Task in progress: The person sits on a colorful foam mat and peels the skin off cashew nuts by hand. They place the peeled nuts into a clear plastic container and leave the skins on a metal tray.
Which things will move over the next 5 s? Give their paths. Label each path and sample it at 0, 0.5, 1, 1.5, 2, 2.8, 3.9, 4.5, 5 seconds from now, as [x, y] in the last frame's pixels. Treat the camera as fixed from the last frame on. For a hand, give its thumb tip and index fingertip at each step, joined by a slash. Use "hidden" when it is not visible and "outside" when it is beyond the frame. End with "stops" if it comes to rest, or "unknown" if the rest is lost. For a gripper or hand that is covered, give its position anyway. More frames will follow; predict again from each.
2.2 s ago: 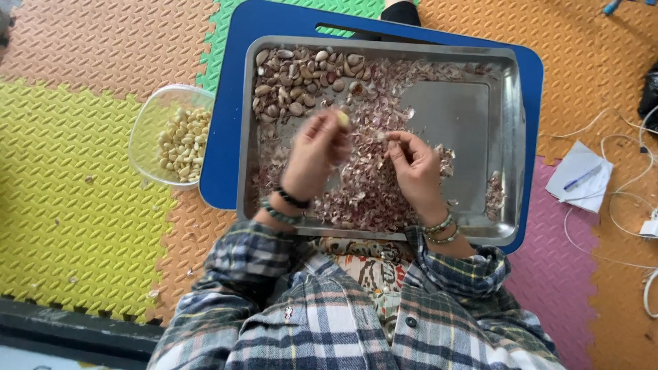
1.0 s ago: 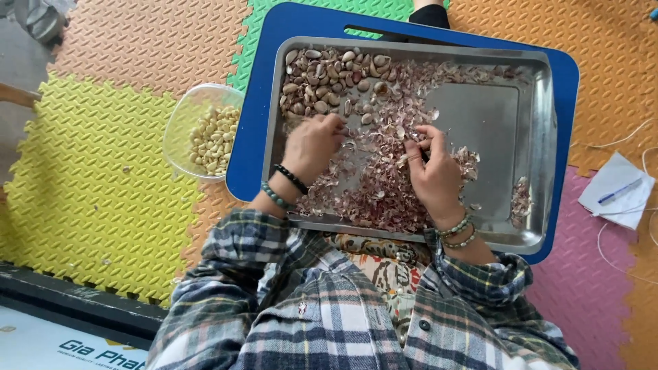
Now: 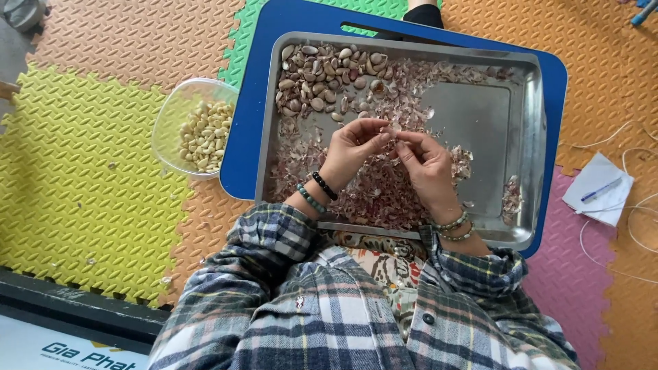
left hand: [391, 135]/[388, 120] [389, 140]/[389, 127] [391, 145]/[389, 135] [397, 148]/[395, 136] [394, 149]/[392, 137] [384, 141]/[387, 132] [377, 132]/[381, 123] [388, 136]/[390, 127] [391, 142]/[388, 132]

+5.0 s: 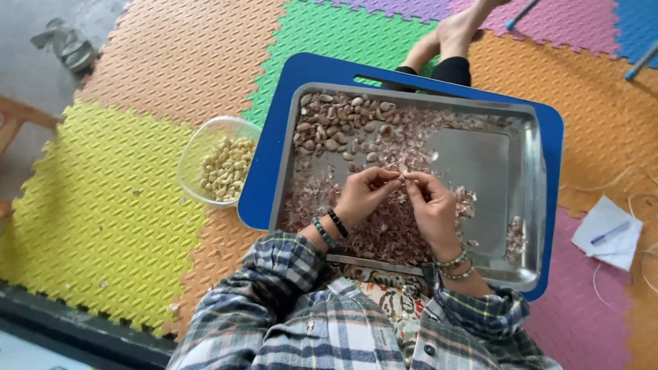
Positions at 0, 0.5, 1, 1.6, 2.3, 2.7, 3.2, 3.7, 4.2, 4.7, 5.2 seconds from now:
left hand: [402, 182]/[399, 172] [399, 180]/[401, 170] [398, 179]/[399, 171] [402, 186]/[401, 176] [404, 192]/[401, 171] [402, 183]/[401, 172] [400, 181]/[403, 177] [398, 183]/[403, 177] [390, 173]/[395, 170] [398, 183]/[393, 173] [401, 185]/[395, 174]

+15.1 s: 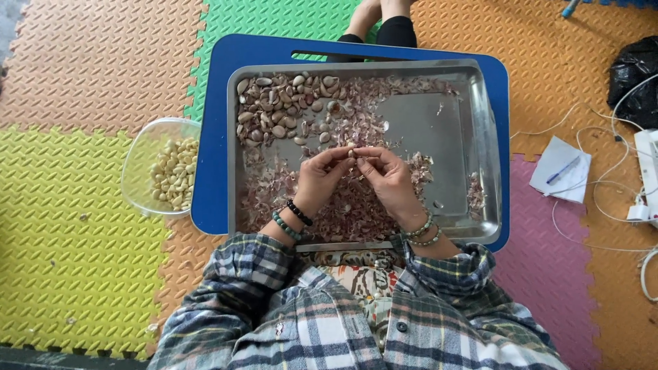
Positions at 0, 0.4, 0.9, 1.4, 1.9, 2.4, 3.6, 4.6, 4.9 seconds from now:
clove with pinkish papery skin: [352, 155] [353, 148] [355, 148] [354, 145] [342, 142] [343, 143] [345, 147] stops
left hand: [353, 161]/[351, 147] [352, 162]/[349, 155] [353, 162]/[350, 151] [348, 158]/[347, 147] [339, 150]/[338, 139] [340, 149]/[337, 138] [343, 153]/[337, 145] stops
right hand: [358, 158]/[356, 150] [363, 159]/[356, 151] [370, 153]/[365, 146] outside/[654, 126] [514, 111]/[523, 93] [354, 155]/[351, 139] [362, 154]/[354, 147] stops

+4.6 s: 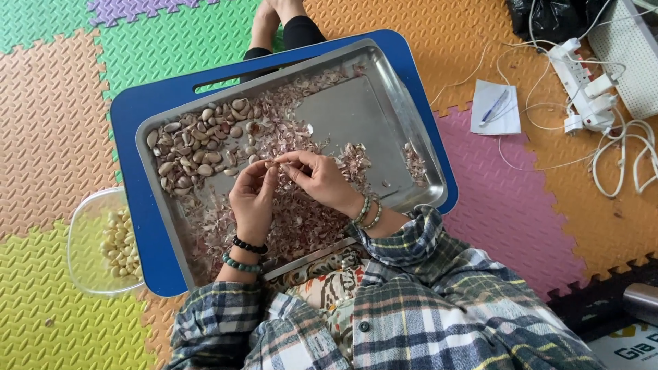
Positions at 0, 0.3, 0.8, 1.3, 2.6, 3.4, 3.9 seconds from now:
left hand: [275, 168]/[268, 161] [275, 169]/[269, 164] [275, 168]/[269, 159] [279, 169]/[272, 159] [280, 173]/[272, 168] [283, 173]/[277, 173] [280, 172]/[272, 165]

